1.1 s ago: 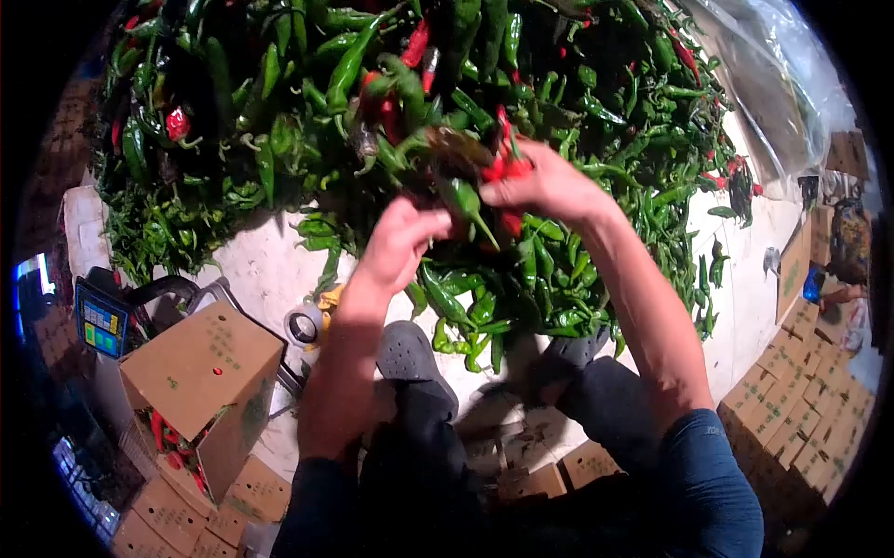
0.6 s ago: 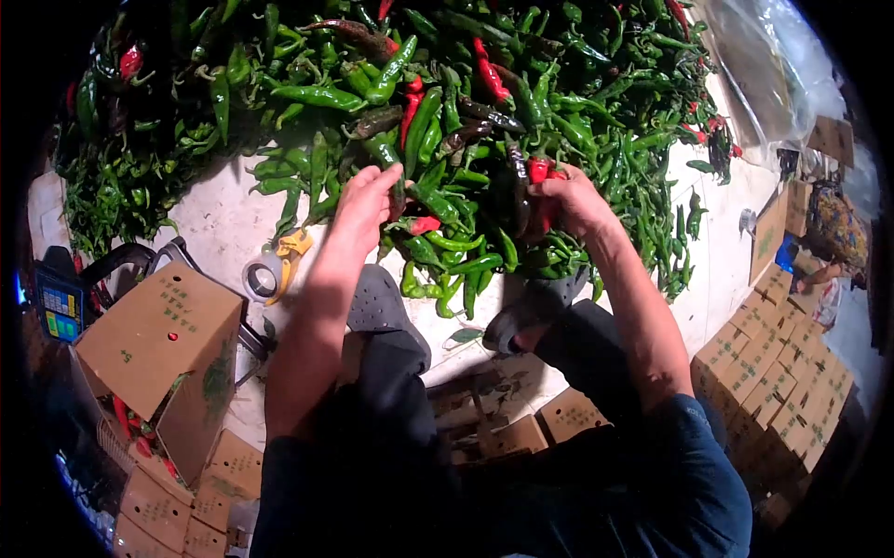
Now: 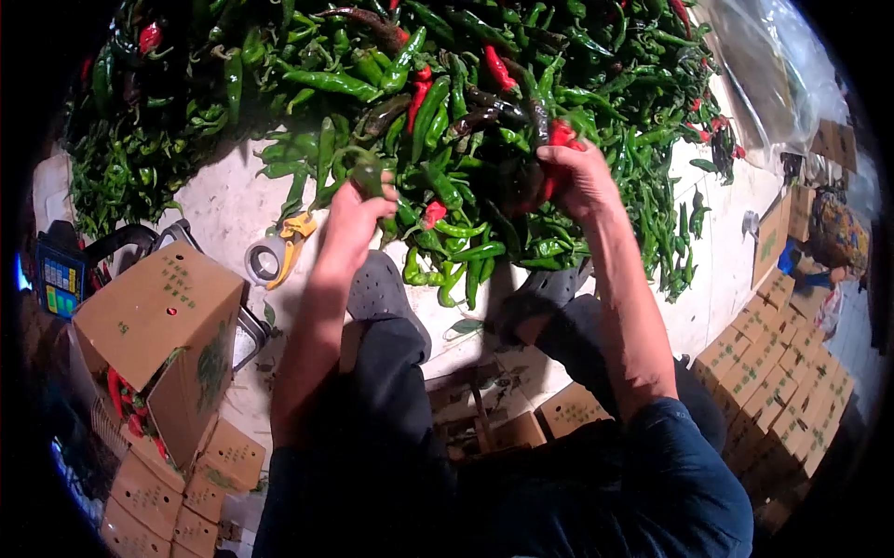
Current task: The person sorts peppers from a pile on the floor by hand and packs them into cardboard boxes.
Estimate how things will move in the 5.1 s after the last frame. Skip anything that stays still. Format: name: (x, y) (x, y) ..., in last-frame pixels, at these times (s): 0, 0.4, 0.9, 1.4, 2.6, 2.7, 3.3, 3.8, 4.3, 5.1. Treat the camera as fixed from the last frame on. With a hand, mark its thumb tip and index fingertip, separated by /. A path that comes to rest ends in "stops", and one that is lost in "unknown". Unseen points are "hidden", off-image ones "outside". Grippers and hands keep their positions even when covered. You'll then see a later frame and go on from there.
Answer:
open cardboard box of peppers: (161, 349) (161, 349) (161, 349) (161, 349) (161, 349) (161, 349) (161, 349) (161, 349) (157, 346) (298, 215)
bunch of long red and dark peppers: (545, 160) (489, 105) (514, 159) (533, 152) (509, 290) (382, 338) (142, 418) (146, 410) hidden hidden
handful of red, dark and green peppers: hidden hidden hidden (437, 127) (202, 424) (174, 476) (129, 436) (127, 460) hidden hidden
left hand: (386, 206)/(386, 175) (400, 158)/(413, 145) (461, 148)/(478, 103) (437, 150)/(432, 102) (196, 462)/(183, 401) (192, 509)/(148, 457) (139, 460)/(128, 454) (131, 470)/(113, 472) (148, 436)/(153, 430) unknown
right hand: (543, 150)/(550, 142) (485, 131)/(483, 86) (505, 156)/(506, 125) (515, 155)/(537, 129) (479, 360)/(472, 266) (335, 501)/(310, 369) (141, 449)/(122, 429) (159, 415)/(155, 380) (110, 371)/(144, 358) (761, 466)/(757, 421)

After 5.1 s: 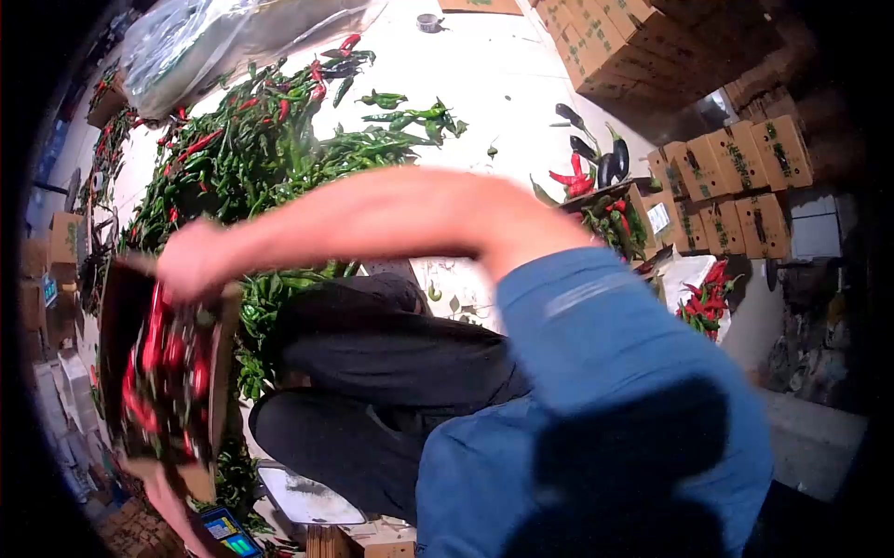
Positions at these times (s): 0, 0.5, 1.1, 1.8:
open cardboard box of peppers: (168, 374) (450, 143) (528, 176) (561, 171)
left hand: (159, 464)/(158, 463) (372, 137)/(368, 149) (488, 157)/(490, 169) (322, 191)/(322, 191)
right hand: (183, 296)/(189, 288) (543, 121)/(552, 132) (599, 169)/(602, 171) (615, 165)/(613, 164)

